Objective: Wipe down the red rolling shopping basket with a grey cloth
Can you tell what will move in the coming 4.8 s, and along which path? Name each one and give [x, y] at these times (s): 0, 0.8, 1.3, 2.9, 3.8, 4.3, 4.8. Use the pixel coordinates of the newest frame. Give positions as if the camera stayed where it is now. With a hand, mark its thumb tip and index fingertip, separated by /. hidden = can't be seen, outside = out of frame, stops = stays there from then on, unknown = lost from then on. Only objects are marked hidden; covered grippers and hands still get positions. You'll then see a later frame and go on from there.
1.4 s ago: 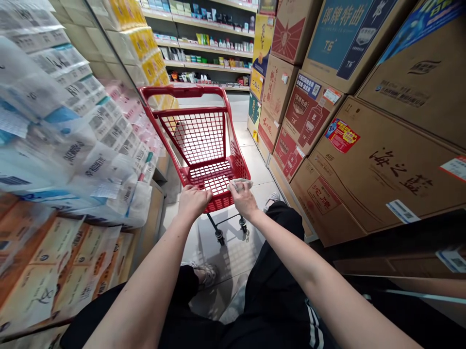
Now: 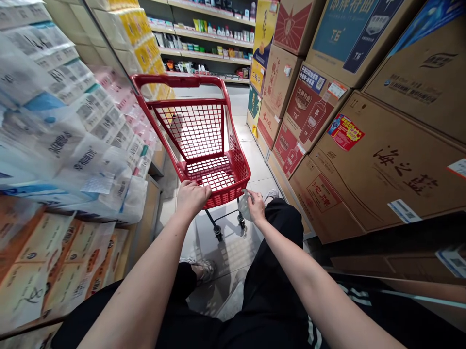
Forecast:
grey cloth: [245, 204] [238, 201] [237, 204] hidden [237, 212] [236, 205] [233, 200]
left hand: [207, 189]/[205, 197] [201, 189]/[202, 194] [202, 189]/[205, 193] [218, 191]/[209, 197] [219, 187]/[211, 193] [218, 187]/[210, 193] [217, 191]/[209, 197]
right hand: [251, 198]/[247, 191] [238, 198]/[235, 192] [241, 194]/[239, 192] unknown

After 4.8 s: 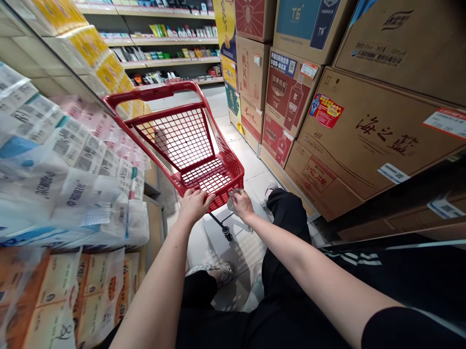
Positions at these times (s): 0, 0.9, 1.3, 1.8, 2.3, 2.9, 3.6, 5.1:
grey cloth: [232, 201] [230, 205] [230, 204] [230, 202] [228, 201] [224, 203] [224, 202] [234, 184]
left hand: [214, 196]/[208, 203] [214, 191]/[209, 196] [216, 187]/[211, 193] stops
right hand: [233, 197]/[229, 193] [228, 201]/[224, 201] [231, 198]/[229, 194] [230, 196]/[227, 192] [227, 199]/[224, 196] [223, 203]/[220, 200] [222, 199]/[219, 197] [237, 179]/[233, 173]

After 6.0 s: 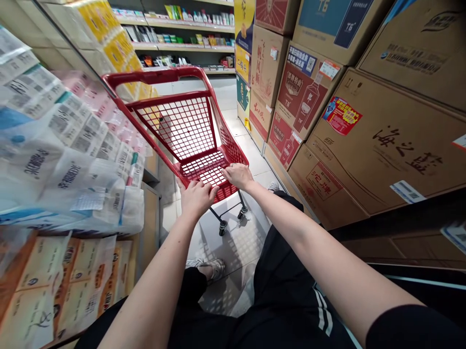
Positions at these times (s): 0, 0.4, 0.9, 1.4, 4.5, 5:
red rolling shopping basket: [189, 138] [188, 139] [183, 139] [178, 142] [168, 149] [170, 149]
grey cloth: [228, 172] [235, 168] [241, 163] [233, 177] hidden hidden
left hand: [217, 188]/[212, 192] [216, 195]/[220, 188] [223, 192]/[219, 194] [231, 188]/[228, 189] [228, 192]/[223, 196] [230, 192]/[225, 194]
right hand: [221, 171]/[227, 176] [230, 163]/[237, 173] [236, 160]/[242, 168] [234, 172]/[231, 177] unknown

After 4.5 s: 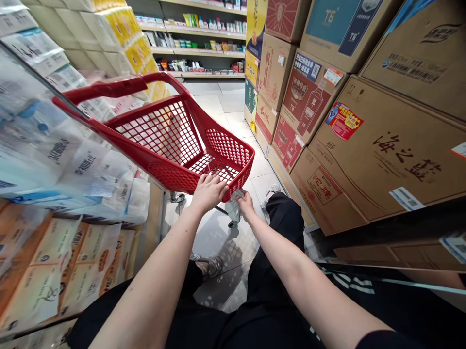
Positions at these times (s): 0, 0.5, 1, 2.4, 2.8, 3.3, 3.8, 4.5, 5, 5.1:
red rolling shopping basket: [175, 142] [176, 143] [177, 142] [172, 141] [174, 142] [174, 144] [164, 149] [155, 155] stops
grey cloth: hidden hidden [237, 204] [230, 176] [230, 181] [242, 174] [237, 175] [241, 168] [253, 183] [252, 181]
left hand: [228, 187]/[223, 191] [229, 187]/[225, 190] [230, 186]/[226, 188] [230, 186]/[226, 188] [206, 181]/[204, 177] [216, 176]/[209, 173] [218, 179]/[210, 176] stops

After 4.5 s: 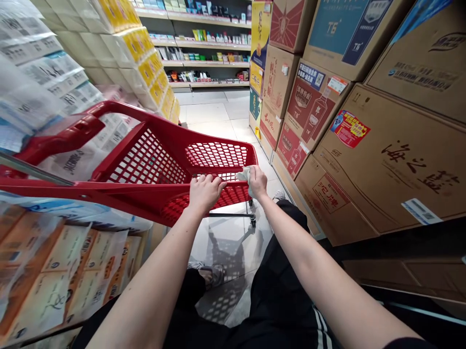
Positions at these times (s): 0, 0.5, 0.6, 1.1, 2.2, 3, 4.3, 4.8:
grey cloth: [245, 177] [257, 192] [256, 190] [250, 194] [250, 191] [247, 201] [248, 202] [260, 177]
right hand: [252, 168]/[248, 170] [261, 183]/[263, 181] [260, 183]/[261, 182] [253, 192]/[255, 188] [255, 186]/[252, 187] [249, 194]/[248, 194] [250, 198]/[249, 196] [259, 174]/[257, 174]

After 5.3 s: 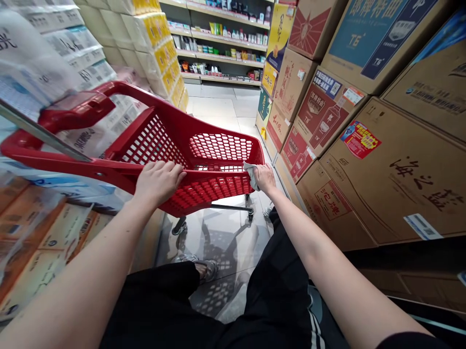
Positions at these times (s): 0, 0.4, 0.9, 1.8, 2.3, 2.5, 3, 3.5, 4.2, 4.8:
red rolling shopping basket: [167, 152] [162, 153] [160, 156] [164, 153] [166, 155] [166, 154] [165, 157] [165, 161] [167, 158] [171, 158]
grey cloth: [252, 174] [218, 171] [233, 173] [221, 171] [254, 166] [253, 166] [239, 169] [216, 176] [223, 172] [222, 183]
left hand: [188, 175]/[185, 175] [185, 176]/[183, 177] [188, 177]/[187, 179] [191, 176]/[188, 176] [196, 177]/[193, 177] [186, 175]/[176, 177] [178, 174]/[160, 178] [175, 178]/[166, 183] [180, 174]/[172, 178] [186, 175]/[177, 180]
right hand: [254, 168]/[251, 171] [223, 168]/[224, 171] [236, 177]/[237, 169] [231, 172]/[229, 168] [262, 168]/[259, 164] [261, 167]/[259, 164] [249, 169]/[247, 168] [228, 173]/[225, 172] [236, 174]/[230, 164] [228, 187]/[222, 179]

